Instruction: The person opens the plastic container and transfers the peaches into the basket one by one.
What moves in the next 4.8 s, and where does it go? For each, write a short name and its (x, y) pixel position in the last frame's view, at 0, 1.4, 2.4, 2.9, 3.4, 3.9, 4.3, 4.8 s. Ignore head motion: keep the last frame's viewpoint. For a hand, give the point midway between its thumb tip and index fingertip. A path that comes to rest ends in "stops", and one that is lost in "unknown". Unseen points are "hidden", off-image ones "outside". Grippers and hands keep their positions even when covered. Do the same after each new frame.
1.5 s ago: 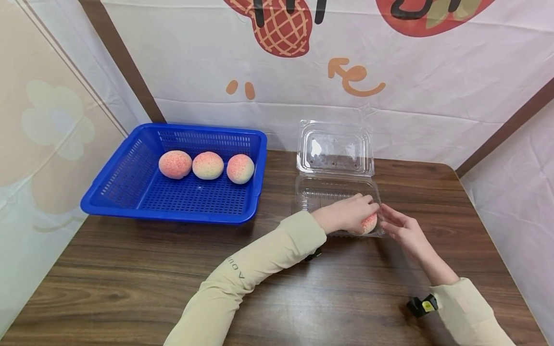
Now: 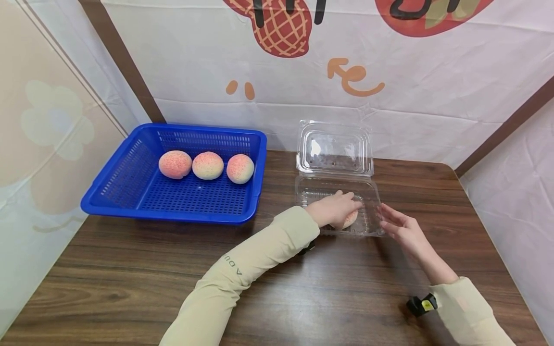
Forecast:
pink and cream peach: (347, 216) (345, 207) (343, 199) (340, 195) (337, 189) (333, 185) (329, 183) (325, 180)
left hand: (341, 214) (337, 211) (336, 198) (337, 193) (330, 186) (326, 183) (323, 181) (319, 178)

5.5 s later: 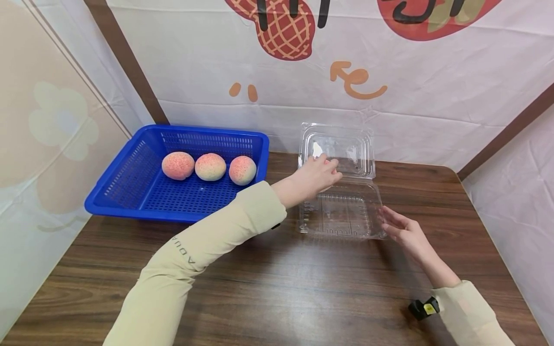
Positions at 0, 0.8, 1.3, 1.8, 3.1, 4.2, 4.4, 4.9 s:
pink and cream peach: (320, 181) (312, 179) (305, 177) (297, 173) (275, 163) (256, 158) (253, 158) (246, 157)
left hand: (313, 179) (305, 177) (305, 174) (298, 170) (269, 165) (251, 160) (248, 161) (240, 162)

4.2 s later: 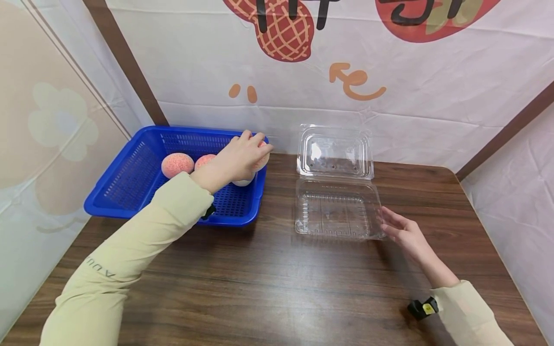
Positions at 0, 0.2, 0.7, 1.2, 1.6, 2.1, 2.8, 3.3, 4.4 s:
pink and cream peach: (255, 159) (252, 159) (245, 158) (239, 161) (232, 164) (228, 169) (222, 175) (222, 177) (220, 190)
left hand: (250, 161) (247, 161) (240, 163) (234, 166) (227, 167) (223, 170) (218, 177) (216, 182) (214, 196)

